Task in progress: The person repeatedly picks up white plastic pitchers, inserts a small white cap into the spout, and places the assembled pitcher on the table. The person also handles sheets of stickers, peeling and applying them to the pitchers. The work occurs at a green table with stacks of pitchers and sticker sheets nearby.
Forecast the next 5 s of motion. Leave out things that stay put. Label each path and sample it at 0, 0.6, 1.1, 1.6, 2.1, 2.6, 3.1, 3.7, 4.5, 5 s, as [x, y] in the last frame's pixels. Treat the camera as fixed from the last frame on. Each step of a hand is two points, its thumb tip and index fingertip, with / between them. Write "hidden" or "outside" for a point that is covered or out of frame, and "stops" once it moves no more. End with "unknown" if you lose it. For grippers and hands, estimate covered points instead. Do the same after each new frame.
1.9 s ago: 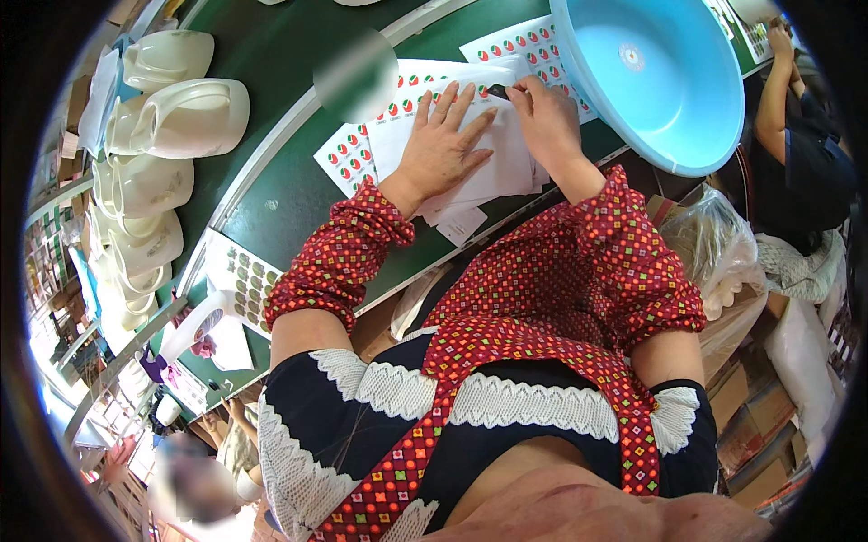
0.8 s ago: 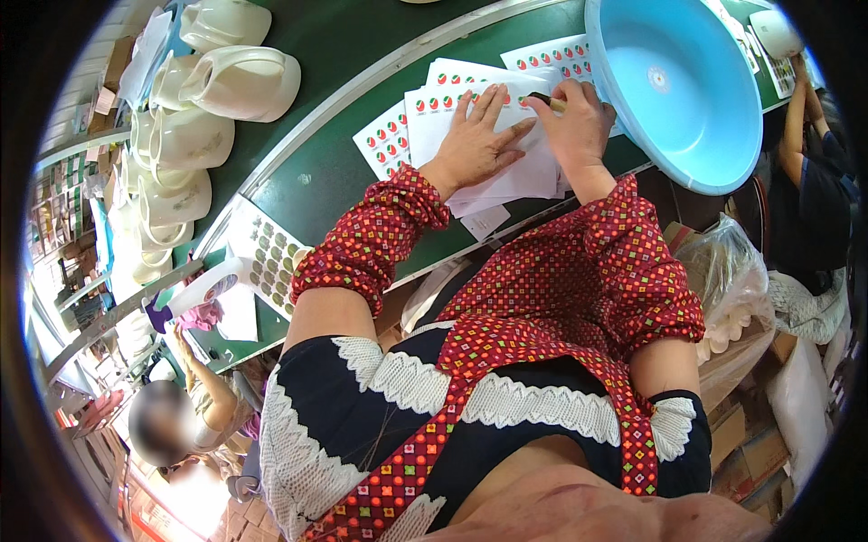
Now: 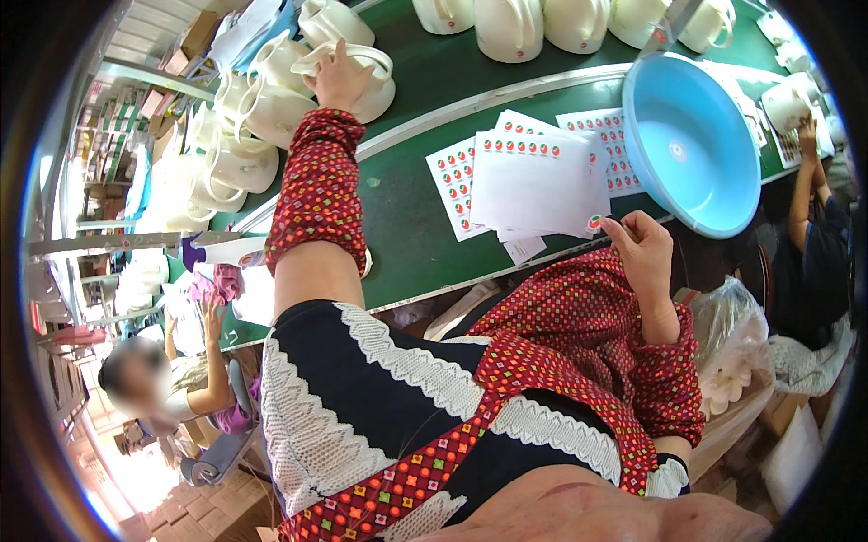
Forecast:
cream plastic pitcher: [357, 81] [481, 160] [562, 256] [561, 264] [549, 243] [518, 174] [512, 171] [583, 214] stops
small dark blade tool: [609, 222] [610, 256] [590, 299] [599, 279] [602, 318] [635, 417] [646, 370] [656, 243] [658, 266] [660, 261]
white screw cap: hidden hidden hidden hidden hidden hidden [637, 418] [619, 237] [644, 252] [645, 249]
round red and green sticker: [595, 222] [588, 259] [566, 305] [562, 316] [505, 284] hidden hidden hidden [523, 237] [524, 235]
left hand: [371, 69]/[339, 41] [429, 98]/[438, 82] [550, 189]/[564, 188] [559, 193]/[566, 194] [510, 157]/[519, 143] [459, 154]/[480, 126] [460, 187]/[465, 187] [556, 248]/[551, 245] [605, 275]/[601, 269] [608, 277]/[594, 272]
right hand: [603, 221]/[622, 238] [600, 254]/[624, 267] [574, 301]/[599, 314] [563, 305]/[606, 292] [574, 325]/[602, 301] [639, 408]/[641, 415] [633, 412]/[647, 414] [637, 229]/[629, 219] [639, 278]/[643, 218] [647, 276]/[649, 215]

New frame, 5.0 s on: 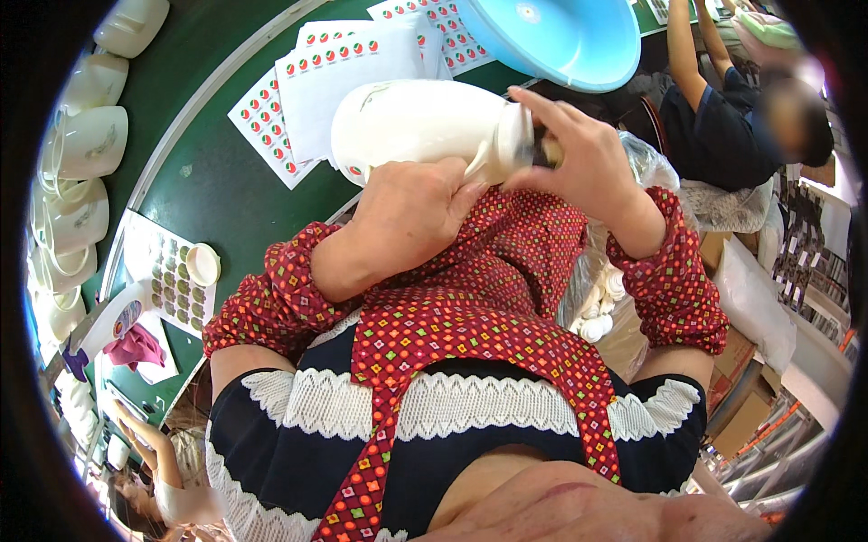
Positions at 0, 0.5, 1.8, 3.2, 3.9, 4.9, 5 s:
cream plastic pitcher: [420, 130] [420, 129] [391, 92] outside stops
cream plastic pitcher: [132, 23] [132, 23] [132, 23] [132, 23] [132, 23] [375, 164] [386, 150]
small dark blade tool: [537, 149] [536, 170] [406, 26] [415, 50] [502, 103] [441, 202] [447, 189]
white screw cap: [514, 140] [509, 143] [404, 26] hidden hidden hidden hidden
round red and green sticker: [355, 171] [349, 169] hidden outside outside hidden hidden
round red and green sticker: hidden hidden hidden [398, 56] [471, 108] [407, 228] [412, 212]
left hand: [475, 186]/[457, 185] [462, 183]/[455, 172] [389, 109]/[379, 125] [402, 88]/[377, 29] outside/[153, 8] [334, 69]/[365, 53] [352, 63]/[381, 47]
right hand: [525, 169]/[509, 99] [516, 168]/[505, 97] [373, 49]/outside [421, 47]/[430, 43] [480, 105]/[505, 96] [413, 228]/[460, 204] [419, 218]/[464, 197]

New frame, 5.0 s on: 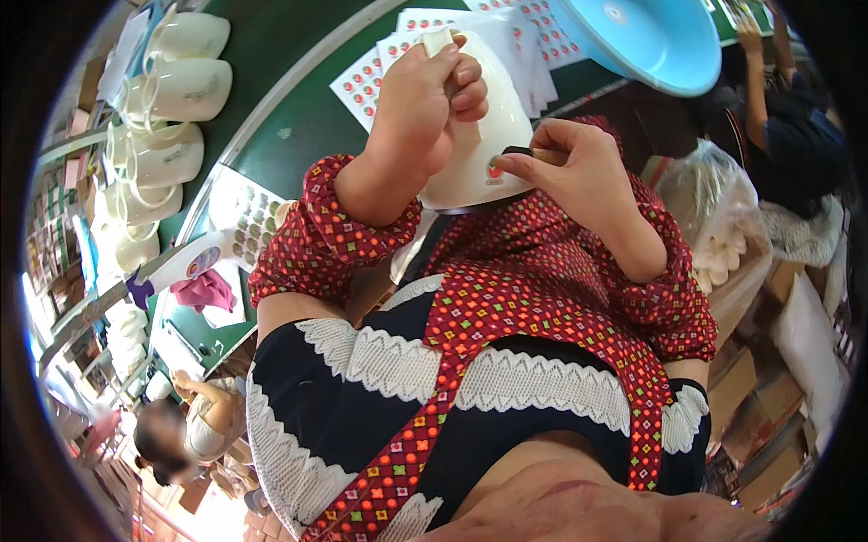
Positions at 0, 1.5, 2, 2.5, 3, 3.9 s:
cream plastic pitcher: [475, 122] [483, 86] [449, 96] [486, 92] [482, 93] [480, 101]
small dark blade tool: [522, 153] hidden hidden hidden [575, 112] hidden
white screw cap: hidden hidden hidden [685, 254] [548, 106] [562, 118]
left hand: [450, 50]/[470, 42] [395, 52]/[408, 64] [385, 86]/[374, 101] [449, 110]/[428, 77] [500, 132]/[493, 85] [517, 150]/[511, 96]
right hand: [499, 171]/[537, 165] [666, 223]/[659, 218] [640, 289]/[652, 305] [692, 258]/[687, 243] [548, 138]/[551, 67] [560, 138]/[575, 70]

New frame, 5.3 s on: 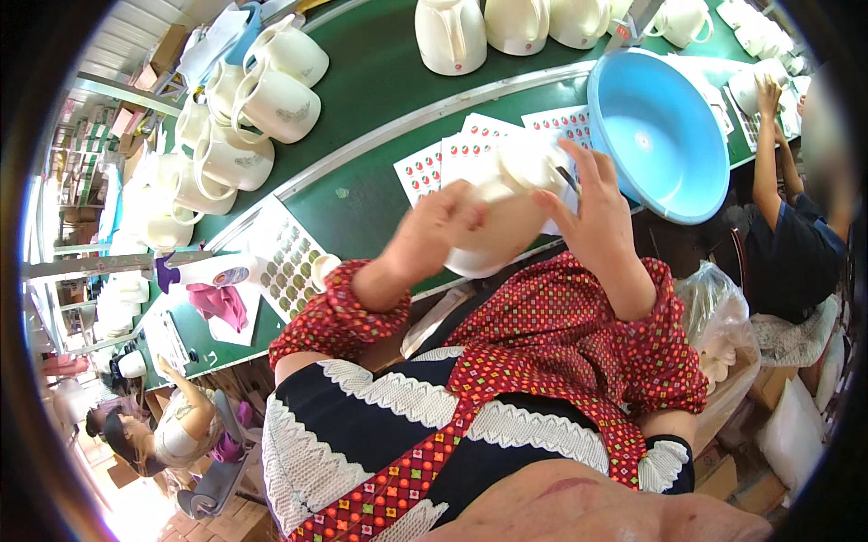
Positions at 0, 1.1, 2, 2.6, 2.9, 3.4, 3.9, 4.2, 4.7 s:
cream plastic pitcher: [495, 214] [397, 46] stops
cream plastic pitcher: [281, 106] [281, 106] [281, 106] [290, 117] [335, 141] [528, 254] [529, 259] [530, 260] [510, 213]
small dark blade tool: [566, 176] [538, 152] [530, 157] [571, 227] [564, 225] [558, 276] [556, 280] [574, 252] hidden
round red and green sticker: [515, 154] [515, 154] [538, 196] [553, 227] [545, 224] [541, 276] [539, 280] [545, 281] hidden
left hand: [478, 206]/[475, 215] [496, 169]/[499, 142] [510, 208]/[524, 176] [270, 115]/[260, 124] [334, 106]/[338, 114] [535, 172]/[541, 181] [541, 181]/[544, 185] [541, 181]/[546, 188] [524, 183]/[529, 201]
right hand: [541, 189]/[566, 159] [546, 152]/[552, 150] [520, 161]/[537, 155] [562, 226]/[579, 230] [551, 229]/[576, 235] [542, 279]/[568, 284] [537, 287]/[569, 290] [533, 279]/[577, 258] [617, 325]/[623, 328]

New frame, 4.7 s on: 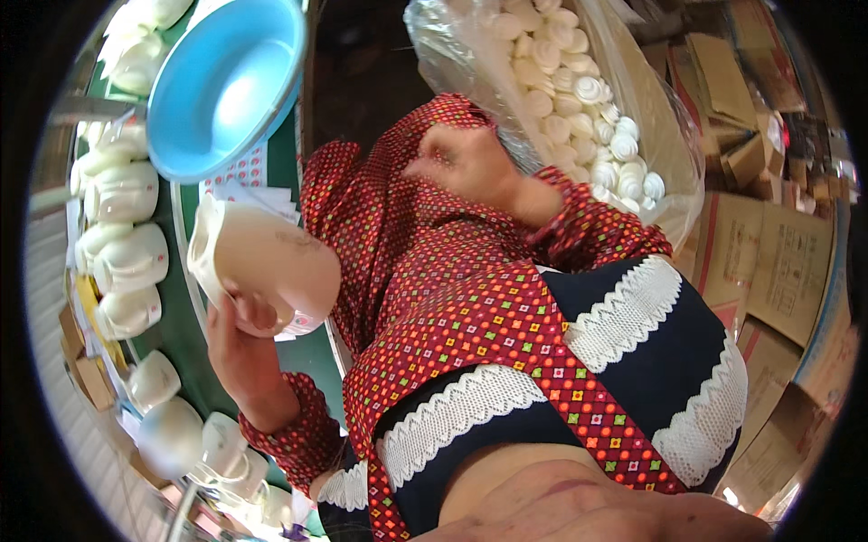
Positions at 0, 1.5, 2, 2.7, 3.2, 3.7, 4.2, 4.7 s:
cream plastic pitcher: [266, 266] [260, 312] [277, 286] [284, 279] [274, 281] [286, 292] [276, 328] [190, 381]
small dark blade tool: hidden [358, 126] [371, 160] [402, 151] [401, 176] [296, 156] [271, 208] [218, 218]
white screw cap: hidden [343, 187] [357, 173] [354, 185] [349, 179] [304, 161] [281, 206] [158, 322]
left hand: [218, 293]/[236, 289] [349, 267]/[280, 243] [367, 243]/[306, 211] [373, 239]/[316, 201] [352, 245]/[307, 209] [371, 244]/[342, 235] [330, 283]/[322, 262] [223, 344]/[224, 338]
right hand: [419, 172]/[431, 157] [322, 153]/[312, 153] [368, 213]/[319, 133] [407, 194]/[321, 131] [407, 189]/[305, 185] [287, 199]/[279, 145] [276, 234]/[236, 206] [238, 260]/[218, 206]

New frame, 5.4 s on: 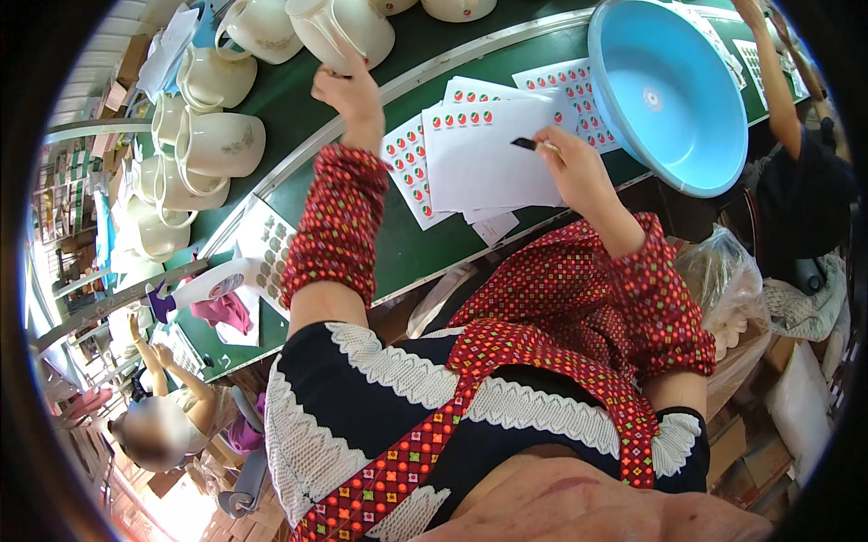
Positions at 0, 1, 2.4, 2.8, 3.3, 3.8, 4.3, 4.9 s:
cream plastic pitcher: [264, 27] [264, 27] [309, 101] [514, 201] [537, 206] [541, 212] [549, 205] [576, 195]
small dark blade tool: [526, 144] [512, 119] [574, 230] [565, 246] [569, 240] [590, 215] [621, 294] [632, 330]
white screw cap: [309, 4] hidden outside stops
round red and green sticker: [488, 117] [493, 120] [539, 245] [544, 284] [558, 269] [560, 271] [531, 265] hidden
left hand: [357, 54]/[347, 59] [499, 164]/[507, 146] [282, 64]/[298, 67] [490, 116]/[501, 120] [550, 128]/[565, 129] [557, 130]/[569, 135] [534, 138]/[558, 149] [539, 196]/[521, 209]
right hand: [540, 148]/[539, 141] [499, 123]/[522, 117] [563, 235]/[596, 234] [545, 259]/[578, 255] [550, 251]/[583, 247] [539, 244]/[592, 198] [630, 281]/[638, 275] [627, 340]/[636, 329]

